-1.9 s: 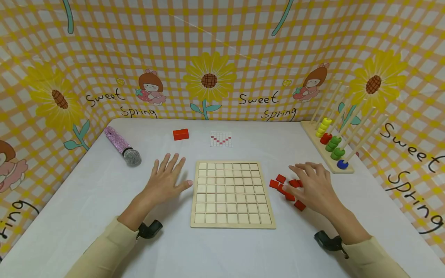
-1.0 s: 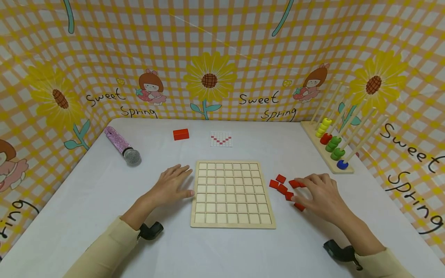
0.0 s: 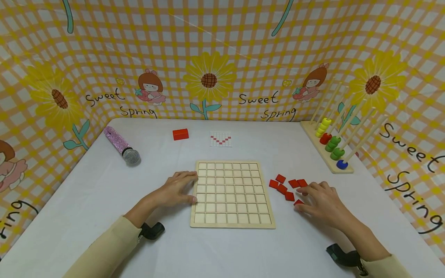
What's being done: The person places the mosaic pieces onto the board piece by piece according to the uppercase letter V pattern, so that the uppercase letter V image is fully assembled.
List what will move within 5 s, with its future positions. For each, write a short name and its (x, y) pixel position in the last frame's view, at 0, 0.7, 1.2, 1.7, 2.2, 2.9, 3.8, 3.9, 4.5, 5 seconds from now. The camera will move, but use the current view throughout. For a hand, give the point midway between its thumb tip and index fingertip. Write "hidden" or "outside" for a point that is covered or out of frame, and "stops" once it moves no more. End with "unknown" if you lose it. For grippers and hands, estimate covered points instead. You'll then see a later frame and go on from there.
red square mosaic tile: (298, 203) (298, 203) (300, 204) (300, 204) (300, 203) (297, 201) (273, 197) (271, 197) (258, 196) (247, 196)
right hand: (306, 199) (307, 203) (311, 205) (313, 205) (313, 204) (311, 201) (287, 197) (284, 197) (272, 196) (261, 196)

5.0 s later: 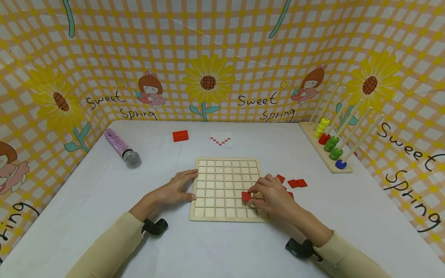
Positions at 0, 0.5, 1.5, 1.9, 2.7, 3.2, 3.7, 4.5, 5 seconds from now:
red square mosaic tile: (246, 196) (236, 200) (231, 202) stops
right hand: (260, 196) (251, 200) (245, 202) (245, 202) (246, 200) (256, 196) (270, 194) (289, 194) (296, 195)

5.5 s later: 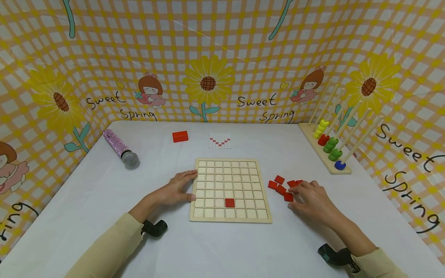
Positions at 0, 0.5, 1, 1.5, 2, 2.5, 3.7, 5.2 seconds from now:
red square mosaic tile: (289, 197) (289, 197) (288, 198) (287, 198) (283, 196) (271, 195) (239, 194) (221, 193)
right hand: (299, 197) (301, 198) (301, 198) (301, 198) (296, 197) (285, 196) (253, 194) (235, 193)

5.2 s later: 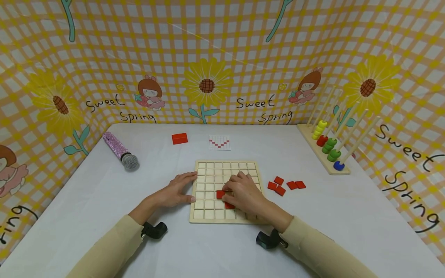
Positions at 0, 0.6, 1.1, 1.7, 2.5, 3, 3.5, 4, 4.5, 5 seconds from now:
right hand: (234, 194) (233, 194) (233, 194) (239, 189) (258, 188) (270, 188) (282, 189) (289, 190) (293, 190) (293, 191)

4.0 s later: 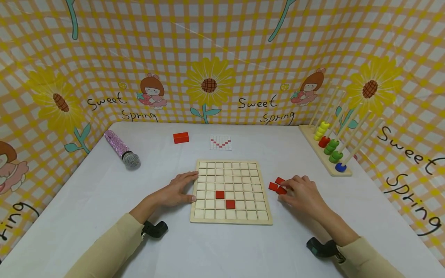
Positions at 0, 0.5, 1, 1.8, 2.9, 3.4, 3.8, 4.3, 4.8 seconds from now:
red square mosaic tile: (282, 191) (282, 191) (281, 190) (282, 191) (265, 188) (252, 189) (242, 190) (232, 189) (222, 187)
right hand: (291, 191) (294, 191) (295, 192) (296, 192) (279, 188) (267, 190) (257, 190) (246, 189) (237, 187)

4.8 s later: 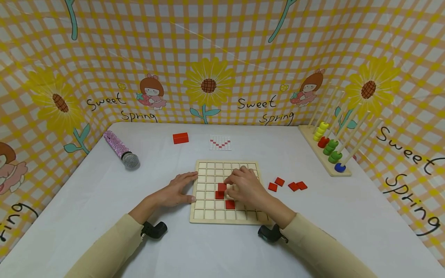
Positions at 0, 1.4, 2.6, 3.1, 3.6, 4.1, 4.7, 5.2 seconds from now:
red square mosaic tile: (222, 187) (210, 186) stops
right hand: (237, 188) (225, 186) (225, 186) (229, 184) (241, 182) (256, 183) (271, 184) (277, 185)

